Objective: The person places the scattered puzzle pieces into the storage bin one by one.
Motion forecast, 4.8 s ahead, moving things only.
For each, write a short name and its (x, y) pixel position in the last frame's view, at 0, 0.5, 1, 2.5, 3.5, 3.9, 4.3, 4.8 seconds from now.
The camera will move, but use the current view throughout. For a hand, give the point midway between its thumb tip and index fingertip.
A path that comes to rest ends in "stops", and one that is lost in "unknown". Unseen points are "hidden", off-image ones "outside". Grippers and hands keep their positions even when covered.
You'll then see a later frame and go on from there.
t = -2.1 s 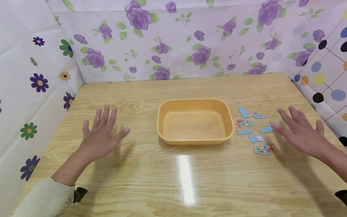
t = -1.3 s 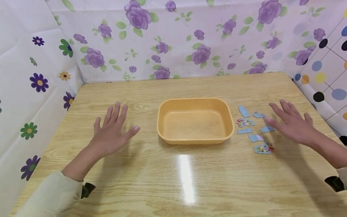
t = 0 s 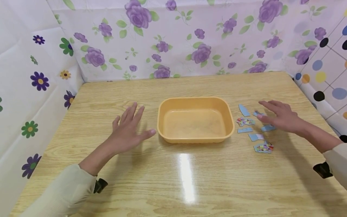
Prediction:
left hand: (148, 117) (153, 120) (159, 122) (163, 123) stops

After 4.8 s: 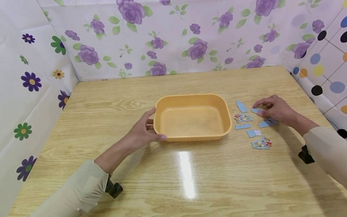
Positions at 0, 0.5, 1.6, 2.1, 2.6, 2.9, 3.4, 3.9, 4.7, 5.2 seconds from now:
small light blue puzzle piece: (258, 110) (256, 111) (255, 106) (254, 100) (249, 97) (243, 95) (235, 89) (228, 86) (206, 90) (191, 94)
right hand: (252, 110) (251, 111) (251, 105) (250, 99) (245, 95) (239, 94) (232, 88) (225, 85) (203, 89) (189, 94)

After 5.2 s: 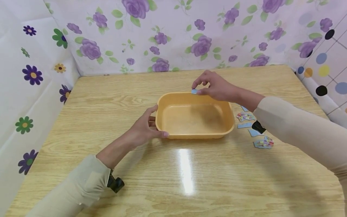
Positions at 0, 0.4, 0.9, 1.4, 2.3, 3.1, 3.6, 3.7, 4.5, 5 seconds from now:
small light blue puzzle piece: (195, 92) (183, 94) (173, 99) (171, 105) (170, 107) (174, 113) stops
right hand: (192, 91) (180, 94) (170, 99) (168, 106) (166, 108) (168, 106) (169, 104) (170, 103) (181, 98) (193, 93)

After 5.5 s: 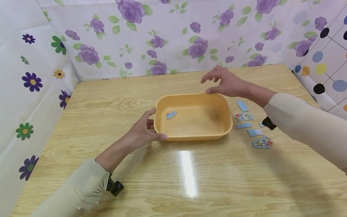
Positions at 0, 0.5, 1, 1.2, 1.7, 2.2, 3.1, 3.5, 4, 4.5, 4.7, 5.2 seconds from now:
long blue and pink puzzle piece: (262, 125) (262, 125) (262, 125) (262, 125) (262, 125) (262, 125) (269, 121) (271, 121) (267, 120) (264, 117) (262, 124) (262, 124)
right hand: (201, 88) (218, 86) (233, 89) (238, 91) (246, 97) (253, 105) (264, 120) (265, 122) (262, 120) (259, 118) (260, 117) (258, 122)

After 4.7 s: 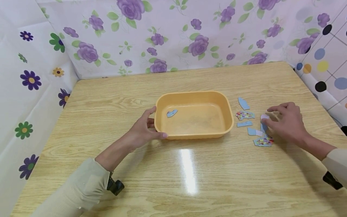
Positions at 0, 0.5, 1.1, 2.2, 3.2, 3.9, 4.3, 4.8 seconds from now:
long blue and pink puzzle piece: (264, 123) (264, 123) (264, 124) (262, 120) (262, 109) (256, 100) (245, 94) (231, 90)
right hand: (261, 116) (259, 121) (259, 123) (254, 122) (255, 110) (249, 101) (239, 95) (225, 91)

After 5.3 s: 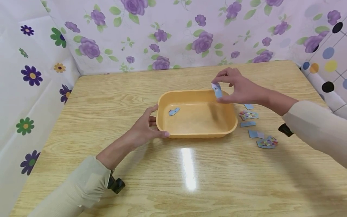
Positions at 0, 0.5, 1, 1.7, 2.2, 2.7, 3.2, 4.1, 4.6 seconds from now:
long blue and pink puzzle piece: (217, 90) (200, 95) (191, 98) (182, 115) stops
right hand: (211, 93) (195, 99) (186, 102) (181, 103) (184, 103) (190, 102) (201, 93) (227, 84) (238, 89)

